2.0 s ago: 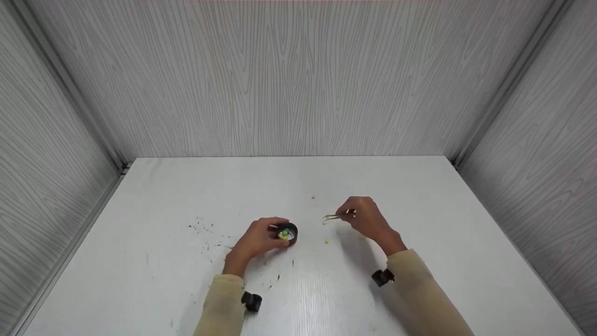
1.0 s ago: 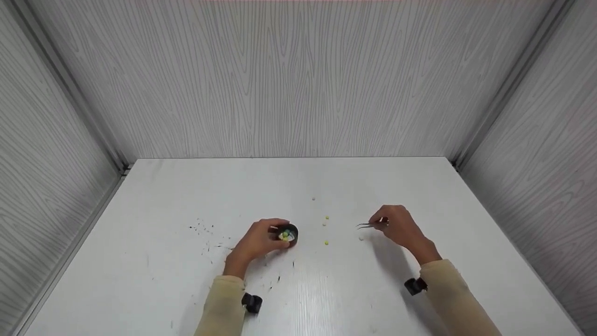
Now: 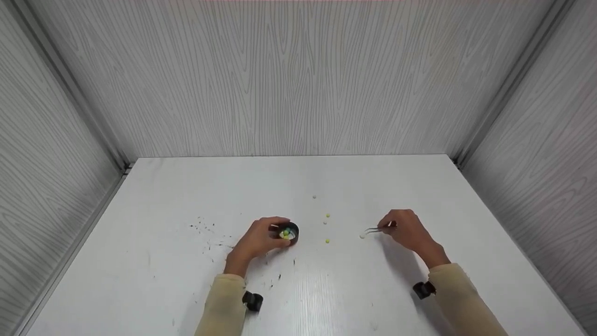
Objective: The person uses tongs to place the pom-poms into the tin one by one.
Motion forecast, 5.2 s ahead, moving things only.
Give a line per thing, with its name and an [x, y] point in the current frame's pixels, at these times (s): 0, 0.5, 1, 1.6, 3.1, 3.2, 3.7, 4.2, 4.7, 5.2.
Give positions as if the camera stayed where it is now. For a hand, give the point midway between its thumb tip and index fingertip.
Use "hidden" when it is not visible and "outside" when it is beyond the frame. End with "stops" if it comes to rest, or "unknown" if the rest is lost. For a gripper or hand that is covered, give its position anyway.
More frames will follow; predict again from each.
metal tweezers: [380, 229] [379, 230] [374, 226] [355, 219] [305, 222] [305, 222] [304, 226] [305, 226] [301, 227] [300, 224]
pale white pom-pom: [362, 236] [362, 236] [356, 234] [336, 225] [290, 228] [290, 228] [290, 231] hidden hidden hidden
right hand: [376, 224] [375, 225] [371, 221] [351, 215] [302, 216] [301, 216] [303, 218] [303, 217] [297, 221] [297, 219]

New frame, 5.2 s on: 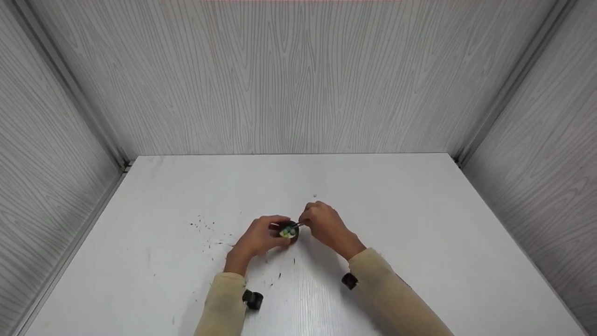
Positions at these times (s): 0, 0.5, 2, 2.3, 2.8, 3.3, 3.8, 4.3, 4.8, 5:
metal tweezers: [300, 223] [302, 225] [329, 195] [330, 191] [329, 191] [328, 192] [327, 192] [331, 192] [331, 198] [331, 201]
right hand: [297, 218] [300, 217] [328, 191] [326, 186] [325, 186] [326, 187] [326, 187] [328, 188] [327, 193] [327, 197]

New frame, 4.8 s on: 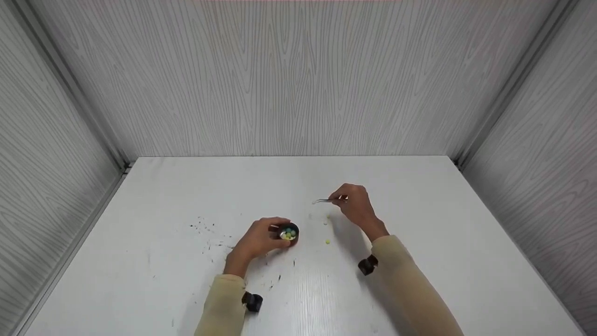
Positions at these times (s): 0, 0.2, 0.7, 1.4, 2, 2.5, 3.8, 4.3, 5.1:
metal tweezers: [331, 200] [330, 203] [328, 209] [319, 214] [310, 221] [303, 223] [338, 214] [345, 222] [343, 231]
tiny whitish pom-pom: [313, 203] [312, 207] [309, 213] [299, 218] [292, 226] [288, 230] hidden hidden hidden
right hand: [327, 196] [327, 199] [324, 205] [315, 210] [306, 217] [299, 219] [331, 210] [339, 219] [337, 228]

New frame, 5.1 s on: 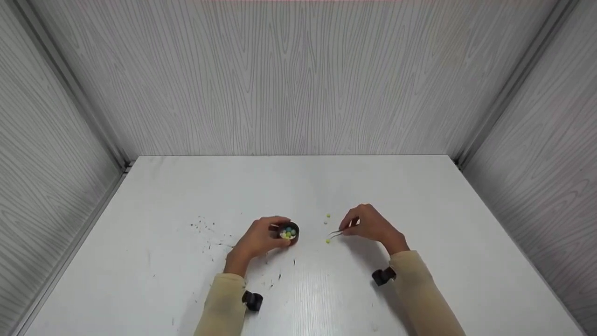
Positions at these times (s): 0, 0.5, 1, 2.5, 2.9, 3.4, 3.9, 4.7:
metal tweezers: [343, 231] [342, 232] [343, 231] [324, 222] [316, 223] [311, 223] [312, 221] [334, 213]
yellow pom-pom: [328, 241] [328, 241] [328, 241] [309, 230] [301, 231] [296, 230] [293, 233] hidden
right hand: [337, 227] [338, 229] [338, 226] [319, 218] [311, 219] [305, 218] [307, 216] [326, 210]

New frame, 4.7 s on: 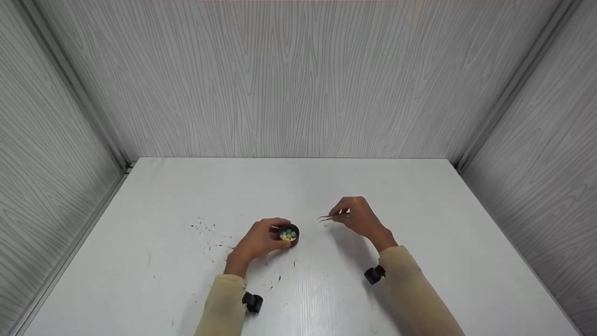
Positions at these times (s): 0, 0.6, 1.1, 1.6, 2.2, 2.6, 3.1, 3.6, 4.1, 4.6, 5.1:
metal tweezers: [334, 216] [340, 215] [343, 216] [340, 219] [341, 218] [337, 217] [330, 217] [322, 219] [313, 222] stops
tiny pale pom-pom: [326, 225] [326, 225] [326, 225] [326, 225] [324, 226] [320, 222] [313, 222] [305, 224] [297, 228] [295, 230] hidden
right hand: [327, 212] [335, 211] [338, 212] [337, 214] [337, 213] [333, 213] [326, 213] [318, 214] [310, 217] stops

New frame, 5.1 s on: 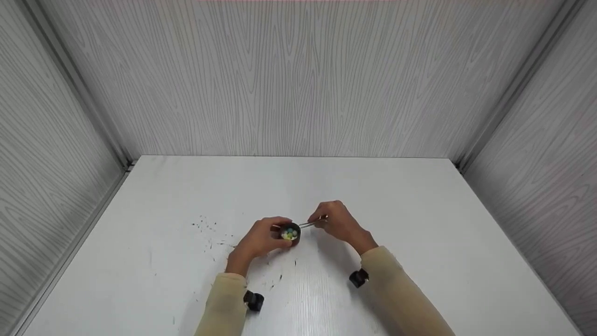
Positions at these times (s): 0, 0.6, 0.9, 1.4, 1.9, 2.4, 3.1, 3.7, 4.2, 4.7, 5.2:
metal tweezers: [312, 222] [325, 211] [334, 210] [342, 211] stops
right hand: [308, 217] [321, 208] [329, 206] [337, 207] stops

